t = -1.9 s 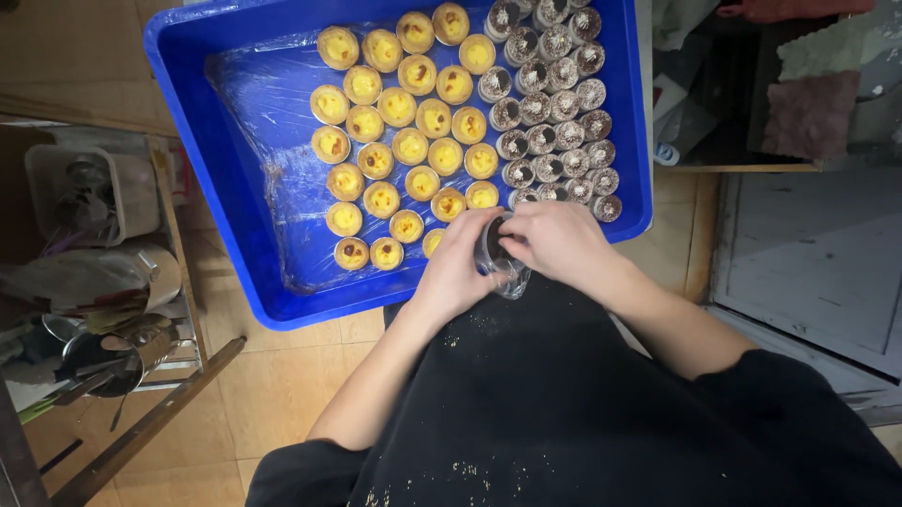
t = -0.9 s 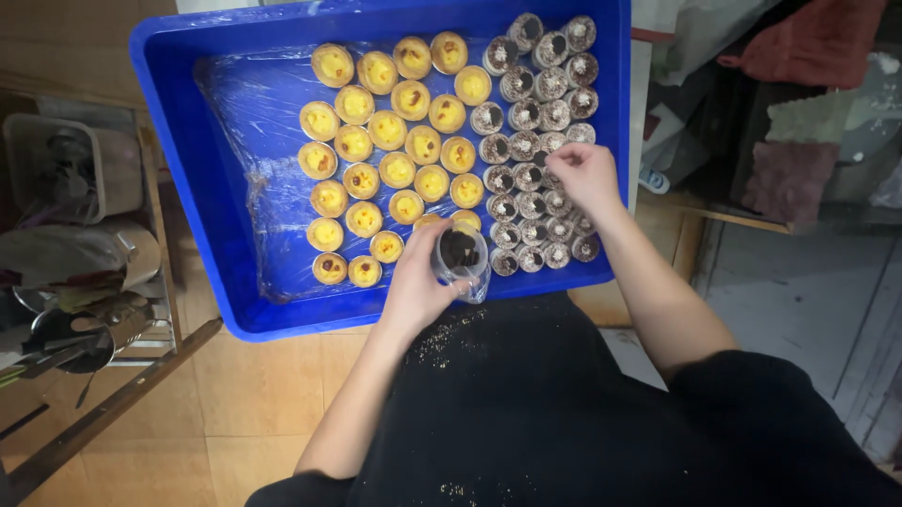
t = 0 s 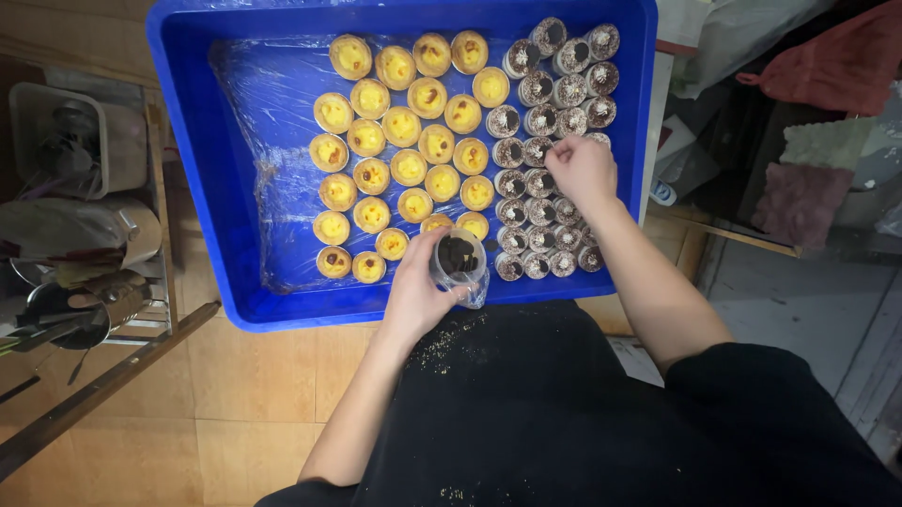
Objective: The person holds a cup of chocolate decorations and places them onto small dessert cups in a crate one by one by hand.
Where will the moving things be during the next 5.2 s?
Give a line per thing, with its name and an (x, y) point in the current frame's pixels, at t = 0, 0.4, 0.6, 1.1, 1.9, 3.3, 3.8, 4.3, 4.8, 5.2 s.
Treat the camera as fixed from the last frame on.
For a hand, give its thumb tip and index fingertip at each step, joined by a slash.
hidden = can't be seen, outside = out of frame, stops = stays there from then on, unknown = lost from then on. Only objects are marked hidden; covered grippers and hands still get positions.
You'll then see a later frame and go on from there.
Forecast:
clear plastic cup of chocolate decorations: (458, 262) (470, 263) (480, 275) (477, 298) (479, 297) (445, 267) (477, 279) (470, 275) (460, 268) (457, 265)
left hand: (471, 290)/(448, 228) (479, 294)/(462, 226) (488, 307)/(479, 240) (481, 325)/(482, 259) (480, 319)/(481, 261) (454, 297)/(434, 235) (480, 306)/(474, 243) (472, 305)/(464, 240) (467, 299)/(456, 234) (465, 297)/(451, 230)
right hand: (551, 155)/(555, 157) (543, 207)/(544, 201) (502, 283)/(503, 266) (487, 282)/(494, 274) (487, 287)/(497, 281) (575, 152)/(579, 153) (495, 266)/(497, 254) (574, 174)/(579, 164) (578, 155)/(582, 154) (579, 146)/(583, 146)

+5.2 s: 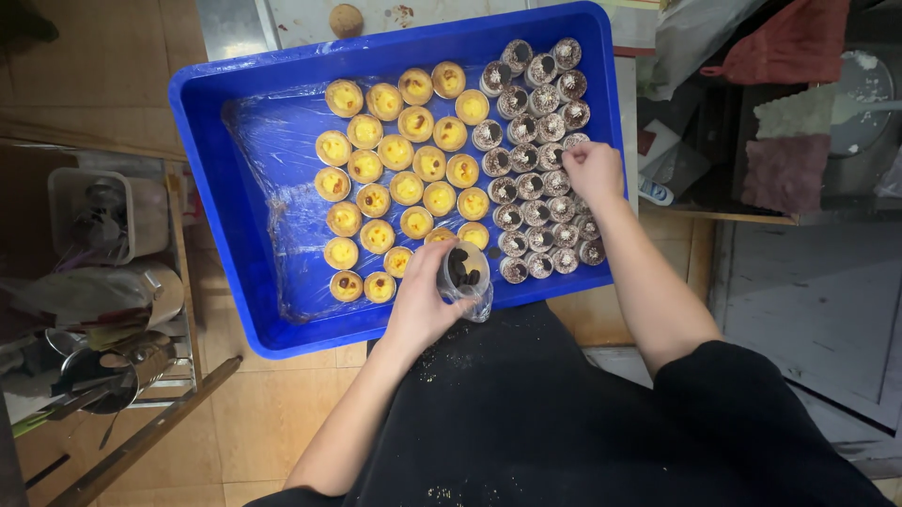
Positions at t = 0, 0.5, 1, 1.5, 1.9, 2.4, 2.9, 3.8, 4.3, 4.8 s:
clear plastic cup of chocolate decorations: (464, 273) (463, 270) (472, 288) (475, 289) (482, 271) (483, 259) (476, 257) (478, 267) (481, 272) (476, 255)
dark chocolate decoration piece: hidden hidden hidden (491, 294) (564, 169) (573, 115) (566, 115) hidden hidden hidden
dark chocolate decoration piece: hidden hidden hidden hidden hidden hidden hidden (486, 269) (491, 277) (568, 86)
left hand: (475, 303)/(454, 241) (473, 298)/(450, 241) (482, 311)/(473, 253) (483, 316)/(472, 255) (488, 300)/(473, 240) (495, 290)/(473, 228) (490, 286)/(467, 225) (487, 297)/(470, 232) (489, 299)/(477, 240) (490, 285)/(467, 226)
right hand: (566, 155)/(570, 154) (542, 217)/(543, 209) (489, 300)/(480, 280) (500, 300)/(495, 290) (569, 166)/(570, 164) (574, 123)/(577, 120) (569, 123)/(573, 118) (501, 280)/(492, 260) (507, 285)/(502, 272) (573, 89)/(574, 89)

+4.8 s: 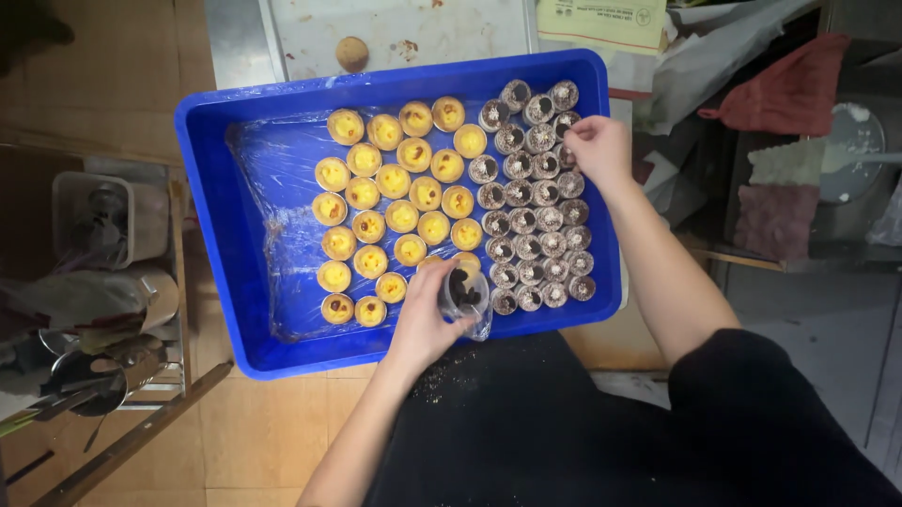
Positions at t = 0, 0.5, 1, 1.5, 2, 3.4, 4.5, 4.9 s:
clear plastic cup of chocolate decorations: (464, 293) (461, 280) (457, 281) (475, 299) (465, 313) (467, 318) (478, 327) (481, 321)
dark chocolate decoration piece: hidden hidden hidden hidden (474, 313) (573, 241) hidden hidden
left hand: (475, 323)/(456, 264) (476, 308)/(451, 251) (471, 311)/(447, 253) (482, 325)/(471, 268) (471, 343)/(465, 281) (473, 347)/(461, 287) (484, 352)/(483, 294) (482, 346)/(482, 289)
right hand: (568, 134)/(568, 134) (555, 137)/(559, 137) (566, 139)/(571, 138) (492, 304)/(486, 290) (489, 318)/(487, 309) (574, 244)/(577, 235) (480, 322)/(487, 313) (494, 314)/(495, 307)

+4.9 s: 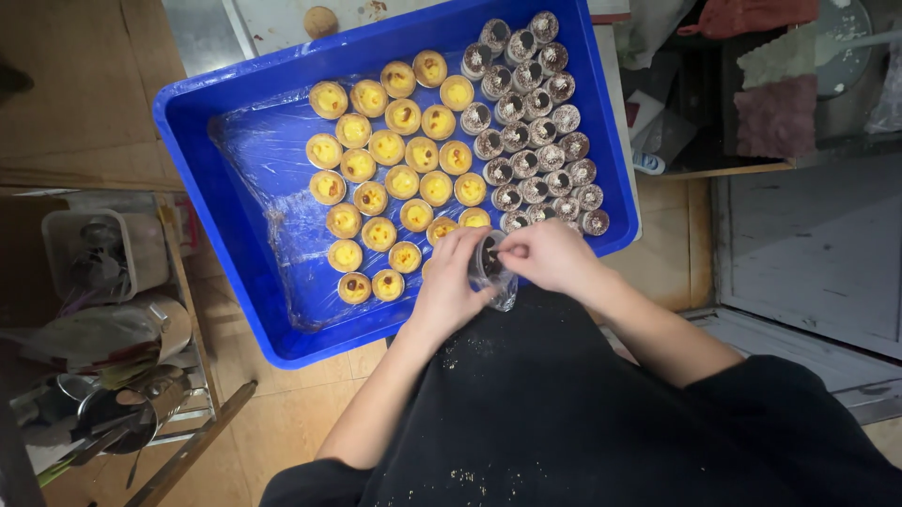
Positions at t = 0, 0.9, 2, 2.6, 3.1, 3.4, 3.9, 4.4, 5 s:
clear plastic cup of chocolate decorations: (492, 263) (481, 244) (502, 272) (503, 276) (502, 276) (506, 275) (481, 262) stops
dark chocolate decoration piece: (493, 256) (562, 155) hidden hidden hidden hidden hidden hidden hidden
left hand: (497, 288)/(487, 230) (490, 273)/(472, 215) (507, 295)/(504, 237) (507, 301)/(503, 241) (508, 299)/(502, 240) (512, 298)/(506, 240) (489, 291)/(471, 231) stops
right hand: (504, 257)/(503, 250) (566, 158)/(570, 156) (507, 284)/(504, 275) (509, 286)/(513, 283) (514, 286)/(512, 276) (515, 284)/(511, 276) (578, 203)/(576, 204) stops

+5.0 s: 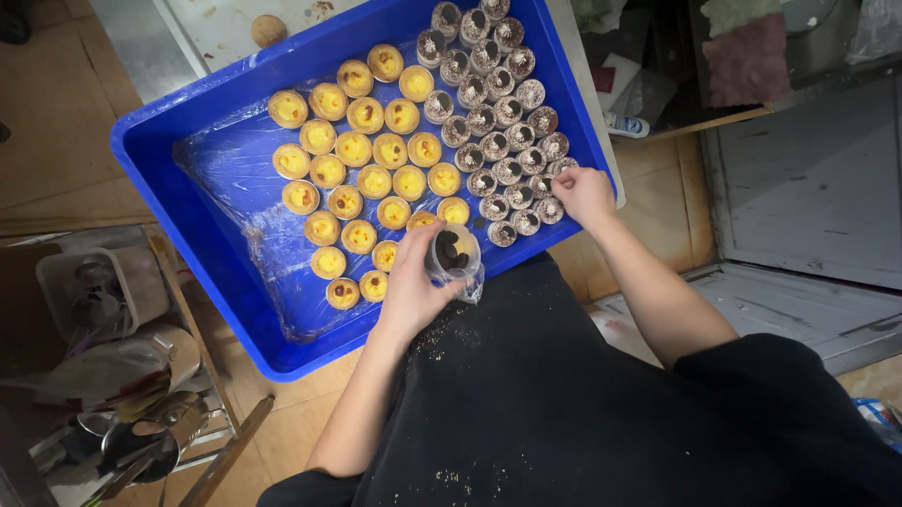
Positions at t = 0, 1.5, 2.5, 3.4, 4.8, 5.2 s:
clear plastic cup of chocolate decorations: (454, 255) (472, 258) (455, 252) (459, 260) (518, 246) (514, 239)
dark chocolate decoration piece: hidden hidden (532, 215) (562, 206) hidden hidden
left hand: (467, 284)/(441, 224) (477, 283)/(466, 224) (469, 281)/(442, 222) (477, 287)/(445, 230) (527, 270)/(512, 211) (524, 266)/(504, 206)
right hand: (554, 185)/(558, 183) (472, 272)/(473, 263) (542, 216)/(538, 207) (565, 210)/(565, 202) (523, 241)/(520, 230) (527, 236)/(521, 226)

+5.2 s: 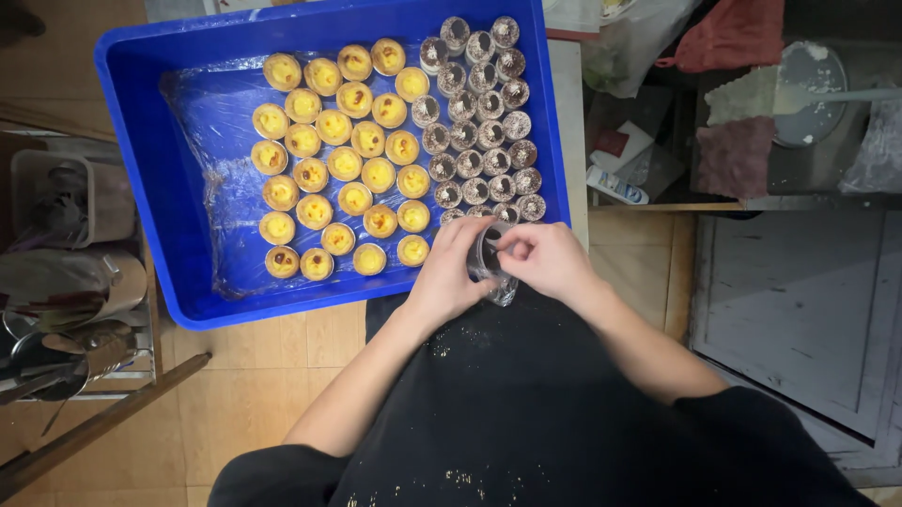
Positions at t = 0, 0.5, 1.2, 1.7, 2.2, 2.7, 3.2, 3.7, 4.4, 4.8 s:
clear plastic cup of chocolate decorations: (492, 256) (487, 245) (470, 240) (466, 237) (467, 238) (468, 235) (462, 221) (458, 217) stops
dark chocolate decoration piece: hidden hidden hidden hidden hidden hidden (528, 119) (542, 16) (540, 21) (540, 24)
left hand: (495, 285)/(490, 221) (498, 273)/(483, 209) (479, 265)/(467, 204) (476, 263)/(461, 201) (475, 262)/(462, 200) (478, 260)/(463, 197) (477, 250)/(450, 190) (476, 243)/(443, 188) stops
right hand: (504, 257)/(501, 246) (503, 247)/(502, 239) (483, 246)/(474, 232) (473, 239)/(467, 221) (469, 235)/(461, 224) (465, 232)/(461, 223) (538, 119)/(536, 119) (548, 18)/(550, 3) (547, 17)/outside (550, 22)/(555, 9)

